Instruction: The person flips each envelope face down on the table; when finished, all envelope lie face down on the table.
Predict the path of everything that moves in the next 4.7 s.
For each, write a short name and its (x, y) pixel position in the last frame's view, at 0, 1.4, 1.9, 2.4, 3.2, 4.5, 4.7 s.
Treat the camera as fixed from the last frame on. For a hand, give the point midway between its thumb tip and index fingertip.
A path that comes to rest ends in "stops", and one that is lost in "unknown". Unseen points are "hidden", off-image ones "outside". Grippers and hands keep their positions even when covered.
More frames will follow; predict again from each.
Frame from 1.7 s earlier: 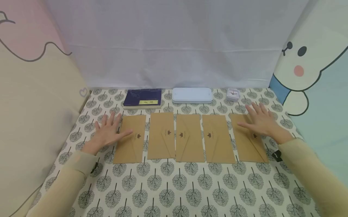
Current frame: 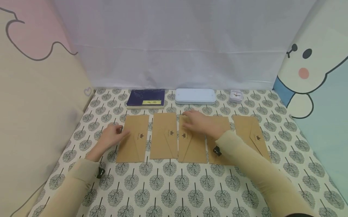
right hand: (181, 119) (156, 129) (149, 136) (148, 141) stops

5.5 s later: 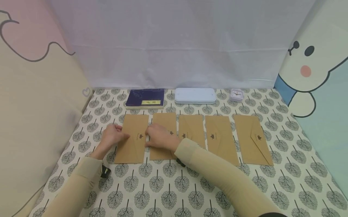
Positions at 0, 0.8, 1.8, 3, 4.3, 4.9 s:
brown paper envelope: (132, 139) (133, 138) (133, 136) (136, 133) (135, 128) (131, 133)
left hand: (124, 133) (120, 130) (125, 124) (135, 125) (134, 129) (128, 132)
right hand: (145, 143) (145, 141) (139, 137) (132, 132) (133, 124) (138, 129)

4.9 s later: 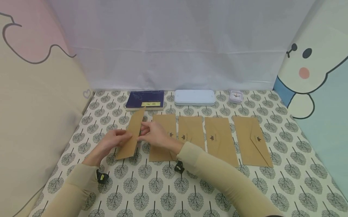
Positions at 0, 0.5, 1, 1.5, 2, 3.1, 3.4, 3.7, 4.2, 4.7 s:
left hand: (128, 133) (125, 136) (125, 138) (125, 138) (124, 138) (133, 135) (141, 135) (147, 136) (152, 138) (154, 138)
right hand: (137, 131) (142, 136) (143, 143) (144, 143) (144, 143) (152, 135) (160, 134) (166, 133) (172, 132) (173, 134)

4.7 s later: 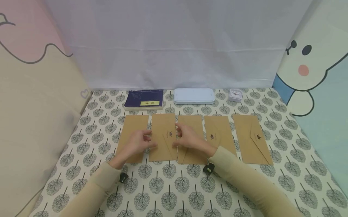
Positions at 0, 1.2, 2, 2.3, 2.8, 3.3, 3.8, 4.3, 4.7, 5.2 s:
brown paper envelope: (163, 137) (163, 137) (163, 137) (162, 138) (162, 136) (161, 135) (160, 134) (158, 132) (159, 130) (159, 127)
left hand: (153, 138) (154, 139) (155, 140) (156, 144) (155, 145) (157, 137) (160, 130) (160, 127) (159, 124) (157, 123)
right hand: (173, 133) (171, 133) (173, 133) (174, 133) (173, 132) (171, 130) (167, 128) (161, 132) (159, 131) (159, 129)

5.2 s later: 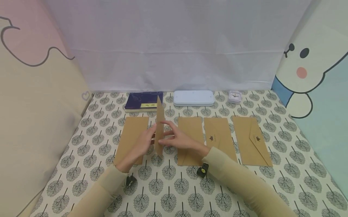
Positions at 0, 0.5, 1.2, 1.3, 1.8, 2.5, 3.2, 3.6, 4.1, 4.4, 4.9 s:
brown paper envelope: (159, 128) (159, 129) (160, 130) (160, 131) (160, 134) (160, 138) (161, 140) stops
left hand: (157, 125) (153, 120) (151, 121) (151, 123) (149, 129) (149, 140) (151, 145) (153, 149) (153, 148) (155, 145) (164, 140)
right hand: (159, 131) (161, 132) (165, 135) (165, 135) (166, 137) (167, 139) (167, 141) (167, 141) (167, 141) (170, 139) (183, 136)

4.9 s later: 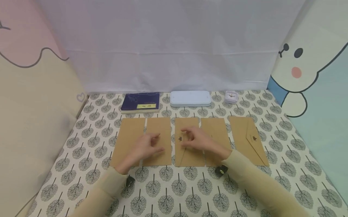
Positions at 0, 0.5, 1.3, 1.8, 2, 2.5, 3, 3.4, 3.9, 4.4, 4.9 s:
left hand: (161, 141) (170, 141) (178, 143) (179, 143) (180, 146) (181, 142) (185, 142) (185, 139) (186, 136) (187, 132) (187, 126)
right hand: (180, 137) (189, 138) (195, 137) (194, 134) (194, 133) (197, 132) (201, 130) (198, 128) (192, 132) (190, 136) (186, 132)

